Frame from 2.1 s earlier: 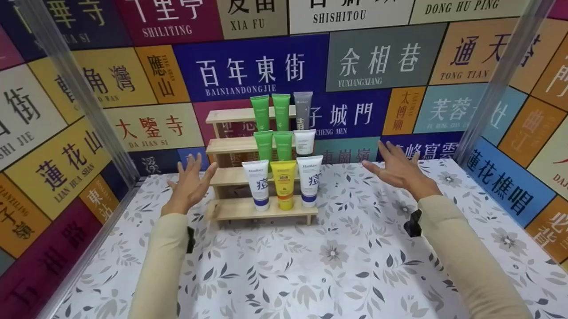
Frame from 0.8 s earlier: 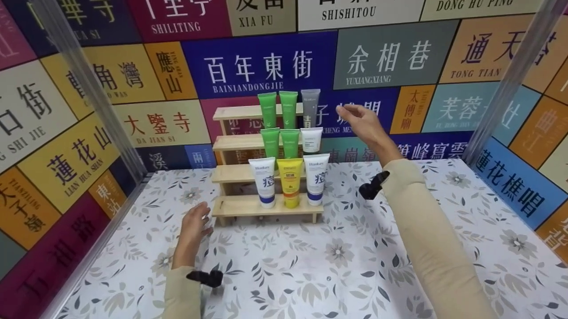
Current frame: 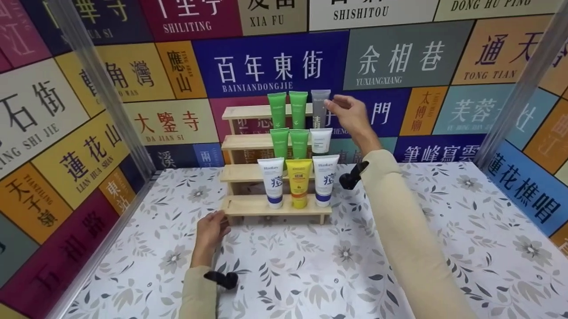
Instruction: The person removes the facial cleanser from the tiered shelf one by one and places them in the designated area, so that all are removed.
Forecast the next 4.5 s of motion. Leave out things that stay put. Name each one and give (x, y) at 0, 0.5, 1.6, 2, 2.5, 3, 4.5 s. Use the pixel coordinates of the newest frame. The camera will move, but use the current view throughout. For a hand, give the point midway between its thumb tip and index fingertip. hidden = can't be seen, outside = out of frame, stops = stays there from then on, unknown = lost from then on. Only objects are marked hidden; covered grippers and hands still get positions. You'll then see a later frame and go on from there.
silver-gray cleanser tube: (319, 110) (320, 110) (331, 102) (351, 115) (362, 137) (361, 159) (345, 191)
right hand: (335, 96) (331, 91) (343, 85) (363, 94) (374, 116) (375, 137) (358, 172)

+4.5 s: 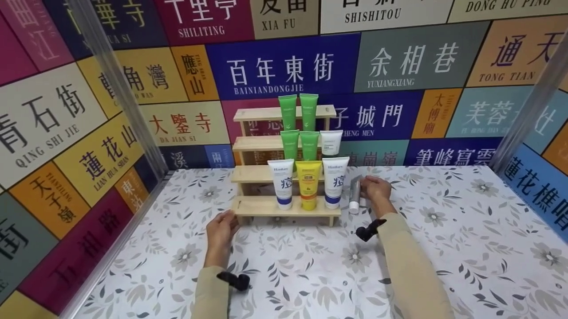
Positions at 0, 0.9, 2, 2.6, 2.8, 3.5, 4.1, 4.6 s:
right hand: (368, 175) (363, 185) (368, 112) (340, 96) (335, 94) (319, 99) (319, 101) (329, 94)

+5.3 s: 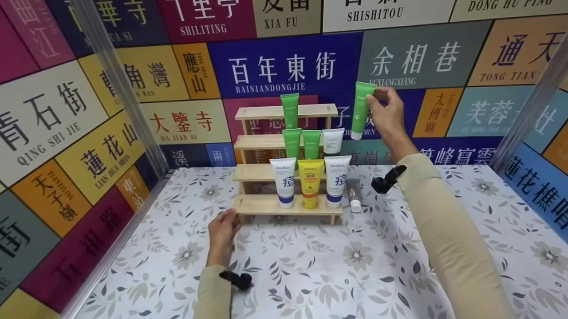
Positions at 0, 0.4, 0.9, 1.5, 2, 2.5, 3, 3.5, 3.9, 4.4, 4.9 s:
green tube with white cap: (361, 110) (374, 128) (375, 156) (375, 178) (373, 191) (371, 197) stops
right hand: (375, 90) (388, 106) (388, 134) (385, 156) (383, 170) (380, 177) (378, 184) (378, 183) (378, 183) (380, 171) (377, 136)

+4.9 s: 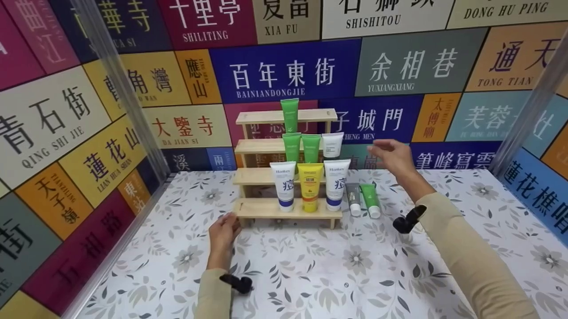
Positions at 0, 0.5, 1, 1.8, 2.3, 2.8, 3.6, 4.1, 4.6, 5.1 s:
green tube with white cap: (290, 119) (290, 119) (290, 119) (290, 119) (291, 119) (290, 118) (296, 113) (310, 108) (344, 106) (369, 122)
right hand: (375, 140) (360, 116) (339, 93) (307, 99) (300, 102) (300, 104) (305, 97) (321, 91) (357, 88) (382, 102)

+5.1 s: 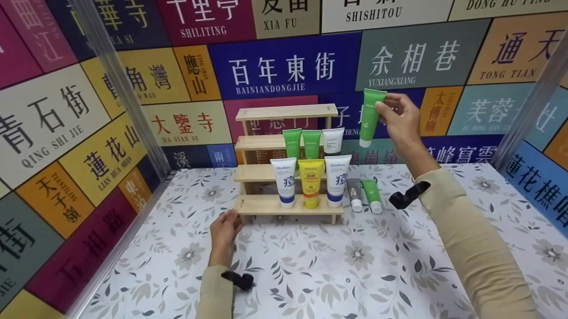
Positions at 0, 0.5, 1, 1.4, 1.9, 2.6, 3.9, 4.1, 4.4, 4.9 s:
green tube with white cap: (370, 117) (384, 143) (389, 168) (391, 179) (392, 188) (386, 197) stops
right hand: (383, 97) (395, 122) (400, 146) (403, 157) (404, 166) (394, 179) (393, 185) (393, 185) (395, 180) (382, 147)

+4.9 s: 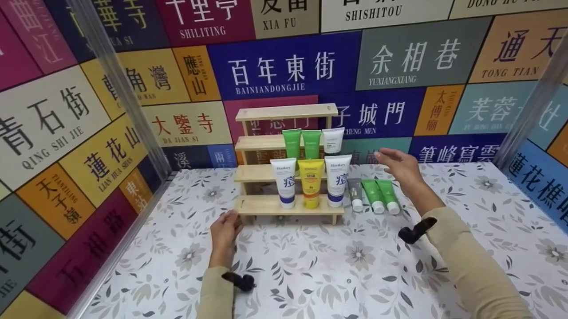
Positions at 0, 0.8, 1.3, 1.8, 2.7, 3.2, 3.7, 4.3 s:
white and dark green tube: (332, 149) (332, 149) (332, 149) (333, 149) (363, 141) (393, 152) (412, 173) (410, 189)
right hand: (383, 147) (360, 131) (347, 129) (345, 133) (374, 122) (403, 131) (422, 151) (421, 168)

